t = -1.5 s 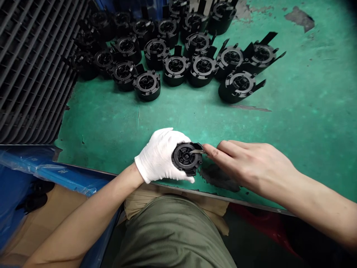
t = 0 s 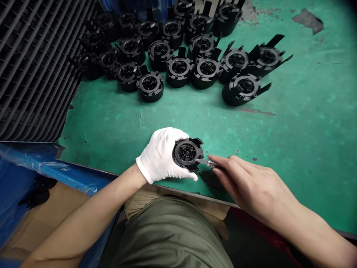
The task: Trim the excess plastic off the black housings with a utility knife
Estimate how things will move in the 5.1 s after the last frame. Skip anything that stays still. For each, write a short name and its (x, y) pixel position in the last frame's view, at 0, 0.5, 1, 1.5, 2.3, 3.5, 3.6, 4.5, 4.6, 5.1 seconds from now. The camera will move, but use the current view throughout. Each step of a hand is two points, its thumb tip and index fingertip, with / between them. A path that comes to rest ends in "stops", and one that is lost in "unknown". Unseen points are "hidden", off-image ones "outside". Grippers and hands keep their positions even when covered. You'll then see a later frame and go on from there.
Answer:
slim metal utility knife: (210, 163) (199, 159) (198, 160) (199, 159) (199, 160) (197, 159) (198, 159) (203, 160) (217, 153) (209, 157)
left hand: (201, 184)/(187, 141) (200, 180)/(187, 140) (200, 179)/(188, 139) (200, 179)/(188, 141) (200, 178)/(188, 141) (199, 178)/(188, 142) (199, 178)/(188, 142) (188, 169)/(189, 144) (192, 174)/(181, 149) (196, 179)/(184, 129)
right hand: (218, 169)/(213, 159) (203, 168)/(208, 167) (203, 167)/(213, 173) (203, 167)/(211, 169) (217, 168)/(213, 175) (224, 168)/(216, 176) (223, 167)/(216, 176) (209, 164)/(214, 163) (217, 163)/(217, 158) (214, 165)/(214, 159)

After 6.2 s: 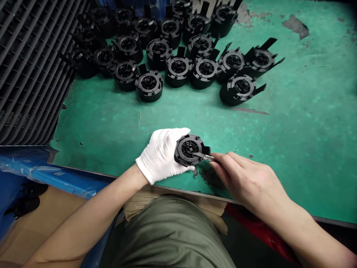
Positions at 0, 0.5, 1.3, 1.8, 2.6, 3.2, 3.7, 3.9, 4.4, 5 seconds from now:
slim metal utility knife: (208, 157) (208, 156) (207, 156) (207, 159) (209, 159) (207, 160) (206, 162) (204, 166) (208, 159) (206, 160)
left hand: (198, 170)/(190, 136) (197, 169)/(190, 135) (196, 165)/(189, 136) (197, 167)/(190, 137) (199, 169)/(189, 137) (197, 174)/(184, 135) (200, 177)/(183, 139) (199, 179)/(182, 139) (199, 176)/(184, 139) (200, 175)/(185, 139)
right hand: (214, 164)/(214, 158) (213, 163)/(214, 158) (225, 163)/(216, 159) (228, 161)/(217, 159) (221, 168)/(218, 163) (216, 168)/(217, 162) (214, 173)/(215, 165) (214, 173)/(214, 167) (219, 166)/(217, 159) (213, 167)/(212, 159)

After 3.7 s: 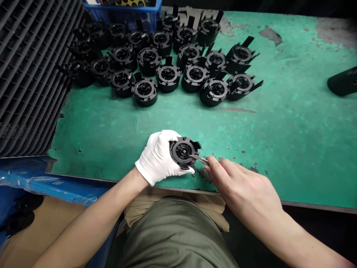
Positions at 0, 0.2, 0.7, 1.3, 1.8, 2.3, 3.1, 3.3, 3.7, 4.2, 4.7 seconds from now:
right hand: (211, 169)/(211, 162) (211, 170)/(211, 164) (215, 163)/(213, 156) (210, 164)/(208, 157) (212, 162)/(210, 157) (210, 163)/(208, 158) (211, 162)/(210, 158) (212, 163)/(210, 159) stops

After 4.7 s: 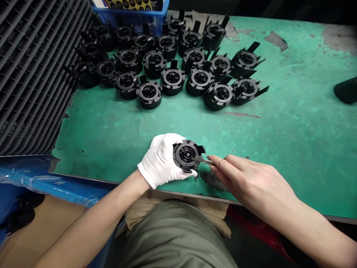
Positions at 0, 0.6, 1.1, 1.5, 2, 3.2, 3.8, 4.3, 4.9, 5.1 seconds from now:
slim metal utility knife: (207, 162) (207, 162) (206, 161) (206, 161) (206, 161) (221, 155) (208, 148) (202, 151) stops
left hand: (201, 177)/(186, 142) (201, 177)/(186, 142) (201, 177)/(187, 143) (202, 177)/(188, 143) (201, 177)/(188, 143) (175, 160)/(190, 136) (195, 175)/(183, 136) (194, 169)/(188, 144) (193, 169)/(188, 142) (194, 170)/(187, 145)
right hand: (216, 169)/(212, 160) (216, 168)/(213, 160) (215, 169)/(210, 160) (214, 168)/(210, 159) (214, 168)/(210, 161) (223, 162)/(222, 154) (216, 155)/(209, 144) (228, 153)/(209, 148) (214, 156)/(208, 148) (215, 155)/(206, 147)

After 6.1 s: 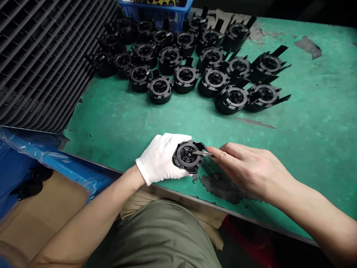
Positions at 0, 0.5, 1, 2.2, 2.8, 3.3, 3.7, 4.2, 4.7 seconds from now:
round black plastic housing: (189, 156) (189, 156) (189, 156) (190, 155) (196, 161) stops
slim metal utility knife: (205, 153) (205, 155) (204, 157) (199, 169) (212, 158) (209, 158) (210, 159) (210, 160) (213, 159)
left hand: (195, 173)/(191, 145) (195, 170)/(191, 146) (192, 169)/(191, 143) (193, 170)/(190, 140) (197, 183)/(185, 151) (201, 189)/(201, 145) (201, 187)/(201, 146) (200, 187)/(201, 147) (203, 189)/(199, 146)
right hand: (221, 158)/(211, 150) (235, 161)/(212, 151) (239, 172)/(213, 155) (224, 189)/(207, 168) (221, 166)/(215, 154) (230, 160)/(213, 153) (233, 161)/(217, 155) (233, 162)/(216, 159) (239, 158)/(216, 153)

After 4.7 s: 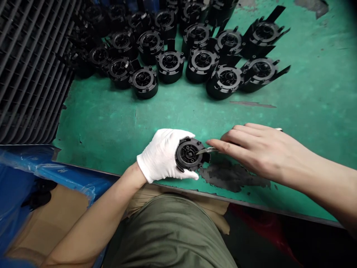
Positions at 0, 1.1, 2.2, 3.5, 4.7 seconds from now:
round black plastic housing: (191, 154) (190, 153) (189, 152) (192, 147) (191, 147)
slim metal utility knife: (209, 150) (205, 153) (200, 163) (211, 139) (210, 142)
left hand: (201, 182)/(194, 138) (206, 176)/(184, 144) (206, 174)/(186, 141) (201, 166)/(187, 131) (201, 165)/(188, 132)
right hand: (236, 146)/(212, 143) (230, 162)/(213, 150) (230, 178)/(209, 161) (231, 137)/(210, 133) (233, 143)/(216, 137)

